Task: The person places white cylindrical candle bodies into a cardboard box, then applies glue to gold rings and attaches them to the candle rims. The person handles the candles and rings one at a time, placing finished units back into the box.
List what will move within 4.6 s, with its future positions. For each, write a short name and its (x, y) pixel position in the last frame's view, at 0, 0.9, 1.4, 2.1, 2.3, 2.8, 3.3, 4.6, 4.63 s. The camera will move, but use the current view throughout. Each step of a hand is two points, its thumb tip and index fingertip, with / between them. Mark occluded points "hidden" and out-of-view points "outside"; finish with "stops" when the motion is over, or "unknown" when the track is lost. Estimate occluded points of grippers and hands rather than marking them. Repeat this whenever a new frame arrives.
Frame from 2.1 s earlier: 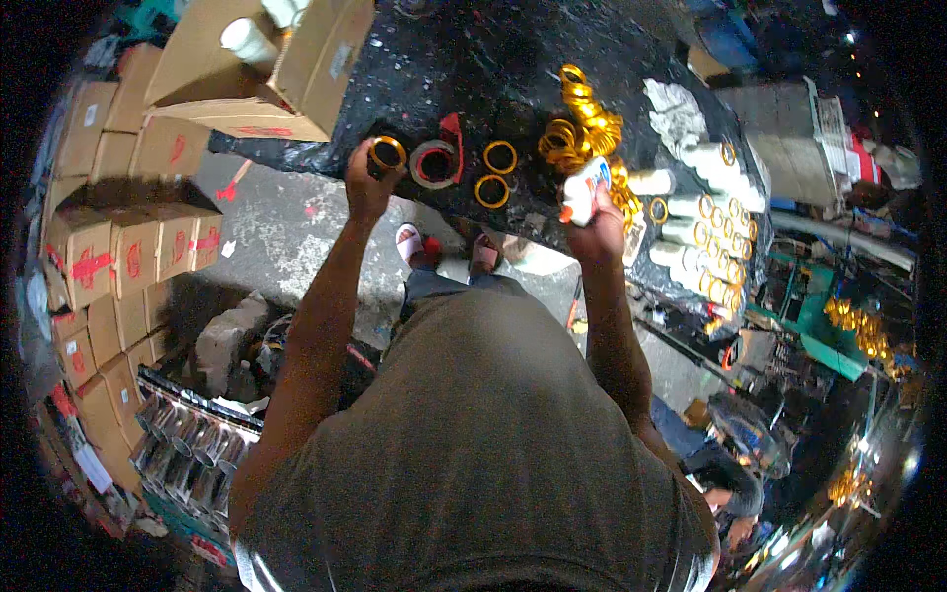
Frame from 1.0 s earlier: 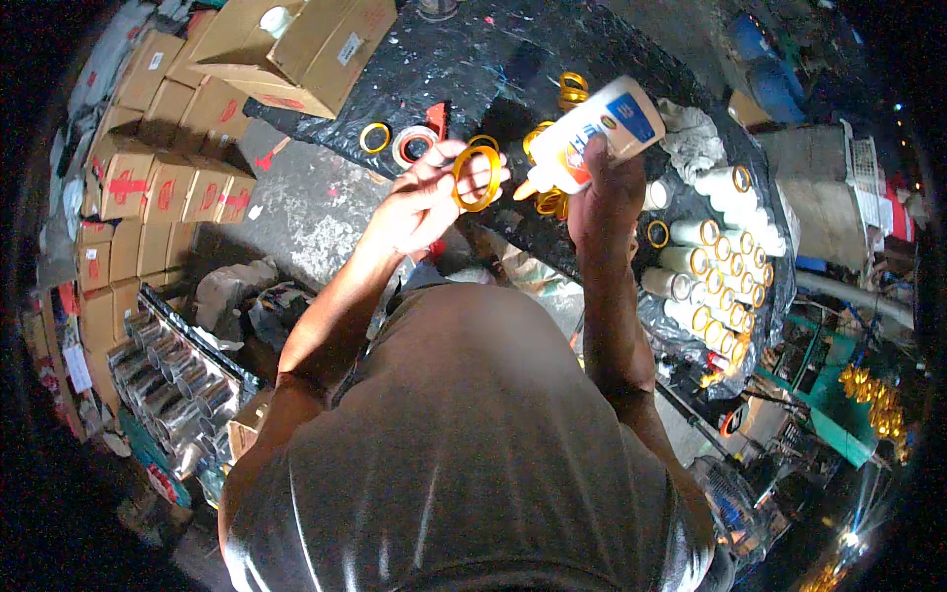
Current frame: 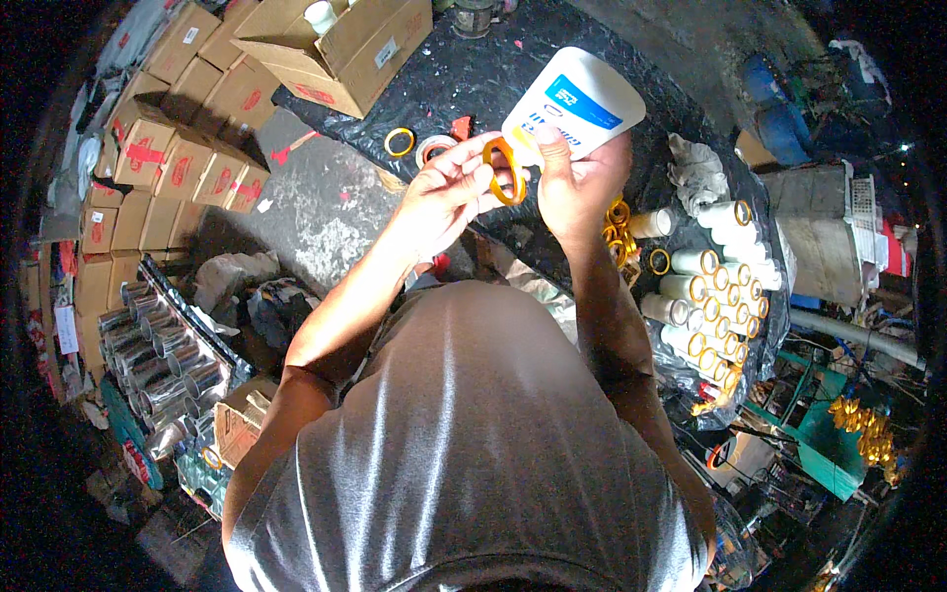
white glue bottle with orange tip: (570, 110) (539, 96) (526, 82) (608, 256) (614, 259) (626, 191) (598, 131) (530, 118) (530, 119)
gold ring: (503, 172) (455, 143) (443, 128) (406, 115) stops
gold ring: (500, 162) (500, 162) (500, 162) (500, 162) (499, 164) (512, 180) (512, 173) (451, 168) (444, 165)
left hand: (481, 170)/(501, 138) (462, 182)/(440, 134) (444, 161)/(421, 118) (461, 170)/(471, 150) (503, 194)/(504, 178) (490, 183)/(518, 162) (491, 191)/(518, 134) (466, 210)/(456, 136) (462, 205)/(450, 134)
right hand: (542, 124)/(571, 100) (522, 104)/(544, 82) (502, 91)/(539, 72) (617, 249)/(603, 241) (613, 255)/(613, 250) (635, 195)/(629, 182) (596, 130)/(603, 111) (521, 119)/(547, 100) (510, 122)/(543, 102)

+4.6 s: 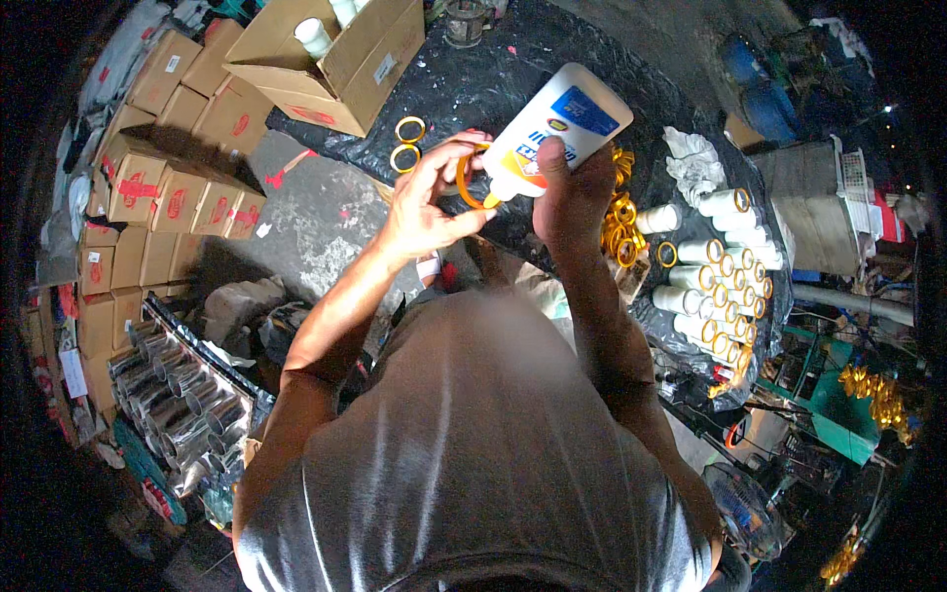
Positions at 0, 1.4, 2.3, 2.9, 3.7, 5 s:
white glue bottle with orange tip: (556, 130) (643, 339) (645, 370) (661, 340) (637, 141) (573, 89)
gold ring: (475, 179) (486, 200) stops
gold ring: hidden hidden hidden (551, 224) (570, 181) (508, 153)
left hand: (493, 217)/(477, 147) (551, 241)/(558, 227) (619, 230)/(617, 224) (529, 244)/(531, 238) (519, 182)/(529, 128) (467, 143)/(497, 121)
right hand: (542, 136)/(565, 112) (660, 339)/(649, 328) (658, 374)/(651, 359) (677, 340)/(666, 330) (645, 141)/(641, 120) (546, 101)/(572, 86)

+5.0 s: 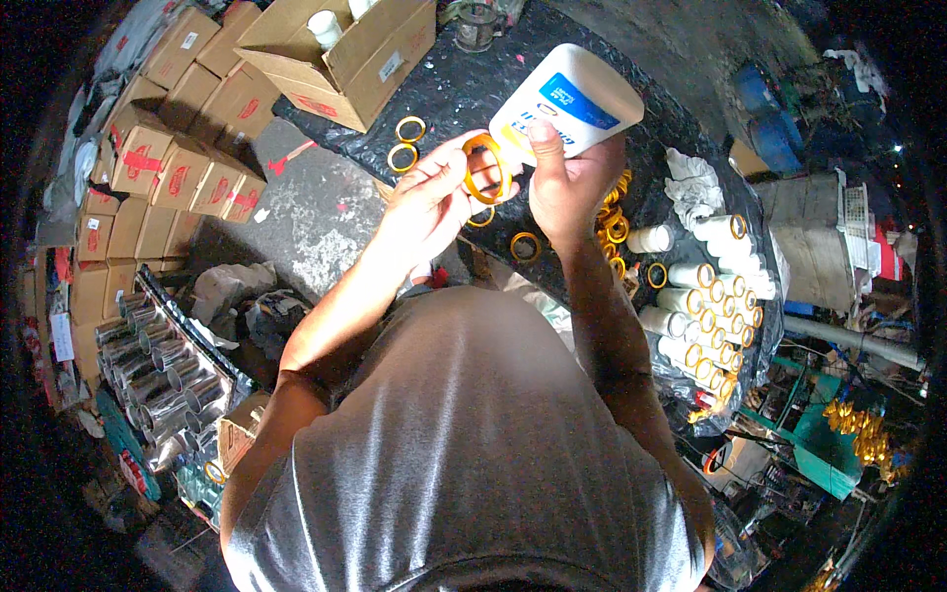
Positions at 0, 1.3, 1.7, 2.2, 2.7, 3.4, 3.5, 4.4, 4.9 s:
white glue bottle with orange tip: (564, 107) (596, 215) (618, 285) (632, 292) (625, 252) (619, 151) (611, 150) (606, 145) (583, 148)
gold ring: (485, 167) (464, 182) (510, 207) stops
gold ring: (524, 247) (524, 247) (524, 247) (532, 256) (494, 306) (519, 201) (519, 201) (528, 196) (515, 190)
left hand: (454, 153)/(486, 134) (470, 205)/(465, 175) (508, 230)/(515, 204) (528, 268)/(541, 240) (477, 313)/(485, 304) (494, 210)/(512, 146) (496, 212)/(514, 147) (501, 185)/(526, 156) (514, 229)/(493, 132)
right hand: (535, 117)/(564, 103) (610, 210)/(595, 200) (638, 285)/(628, 269) (651, 291)/(640, 274) (635, 249)/(625, 239) (623, 154)/(625, 128) (617, 150)/(622, 126) (573, 161)/(602, 141) (566, 160)/(587, 130)

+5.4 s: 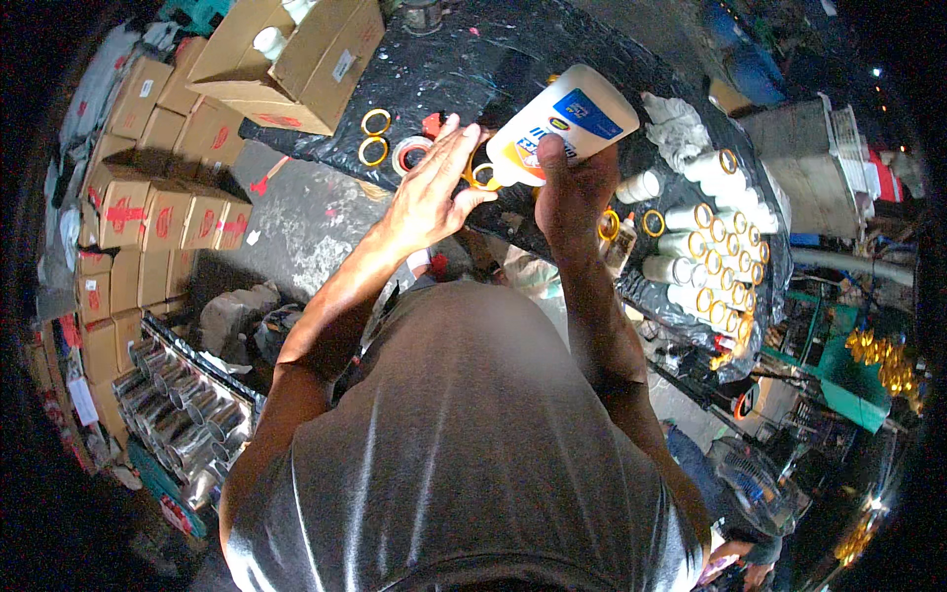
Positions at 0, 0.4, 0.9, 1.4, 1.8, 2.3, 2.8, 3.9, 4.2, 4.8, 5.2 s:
white glue bottle with orange tip: (559, 127) (586, 157) (627, 265) (647, 326) (649, 346) (660, 338) (662, 332) (624, 177) (626, 173) (661, 192) (665, 195)
gold ring: (488, 173) (512, 183) (498, 209) (507, 207) stops
gold ring: (608, 223) (608, 223) (608, 223) (608, 223) (632, 214) (745, 205) (612, 225) (582, 245) stops
gold ring: hidden hidden hidden hidden hidden (658, 234) hidden (551, 231) (551, 231) (625, 258) (630, 254)
left hand: (492, 199)/(476, 125) (508, 216)/(506, 154) (499, 226)/(494, 195) (589, 236)/(598, 226) (625, 221)/(620, 214) (731, 208)/(734, 197) (604, 239)/(607, 237) (521, 216)/(540, 164) (526, 212)/(541, 172) (595, 268)/(577, 190) (593, 256)/(603, 209)
right hand: (539, 136)/(572, 111) (563, 163)/(598, 144) (645, 264)/(633, 248) (662, 329)/(652, 316) (662, 352)/(655, 336) (674, 346)/(662, 328) (677, 337)/(665, 322) (619, 178)/(634, 158) (599, 181)/(634, 155) (662, 204)/(670, 172) (656, 207)/(669, 180)

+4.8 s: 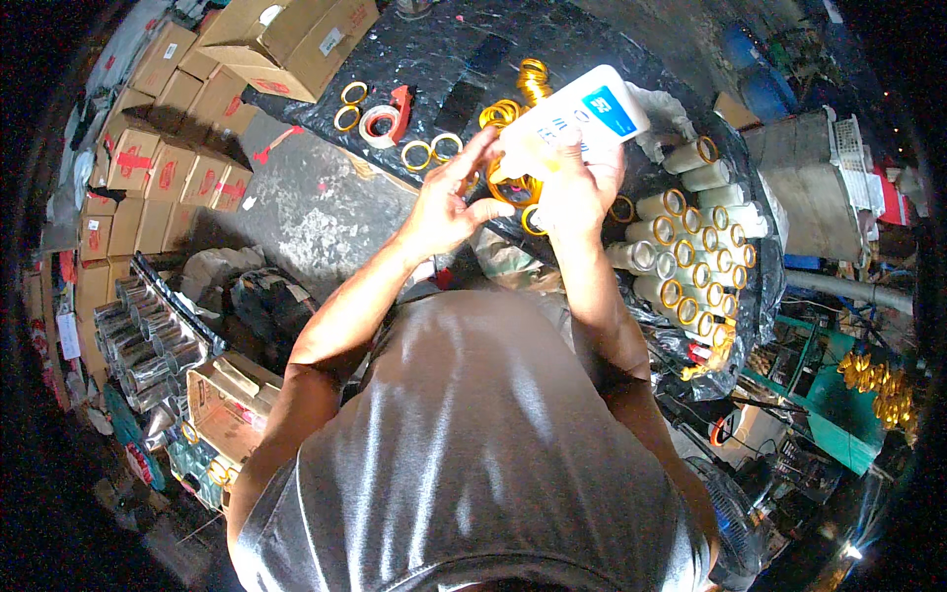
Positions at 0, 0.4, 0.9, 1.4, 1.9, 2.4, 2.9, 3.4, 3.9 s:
white glue bottle with orange tip: (570, 123) (582, 130) (591, 164) (632, 237) (670, 263) (670, 271) (634, 263) (625, 203) (634, 165)
gold ring: (534, 221) (534, 221) (534, 221) (534, 221) (549, 210) (504, 288) (506, 291) (484, 260) (476, 274)
gold ring: (512, 179) (512, 169) (474, 168) (491, 203) stops
left hand: (509, 212)/(487, 129) (507, 200)/(500, 137) (479, 195)/(466, 154) (498, 233)/(505, 204) (539, 227)/(552, 212) (509, 268)/(515, 269) (510, 296)/(510, 292) (489, 242)/(507, 243) (484, 251)/(498, 258)
right hand: (565, 130)/(585, 107) (565, 138)/(586, 116) (598, 164)/(602, 157) (651, 244)/(635, 237) (677, 269)/(667, 251) (680, 276)/(671, 261) (656, 263)/(642, 253) (630, 201)/(626, 191) (641, 165)/(635, 154)

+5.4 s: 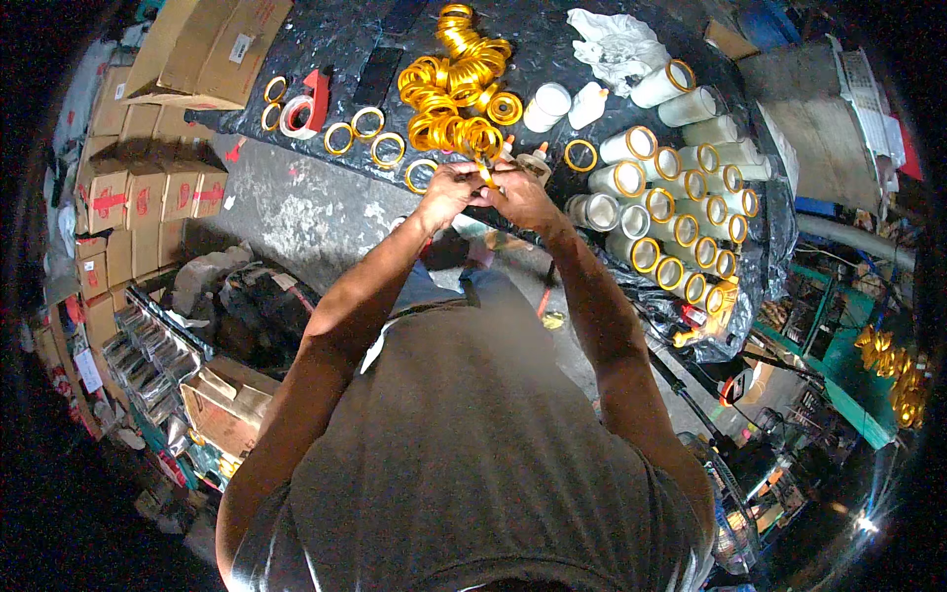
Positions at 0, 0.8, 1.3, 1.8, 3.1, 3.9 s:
gold ring: (484, 173) (501, 163) (517, 147) stops
gold ring: (422, 175) (422, 175) (422, 175) (422, 175) (430, 177) (363, 226)
white cylindrical candle: (687, 107) (687, 107) (687, 107) (687, 107) (336, 246) (416, 221)
left hand: (484, 176)/(491, 173) (497, 162)/(496, 165) (439, 187)/(437, 182) (347, 269)/(342, 274) (317, 265)/(301, 233) (362, 259)/(352, 213)
right hand: (481, 194)/(484, 185) (503, 182)/(496, 168) (523, 165)/(539, 155) (689, 117)/(712, 90) (424, 198)/(452, 163) (378, 260)/(374, 199)

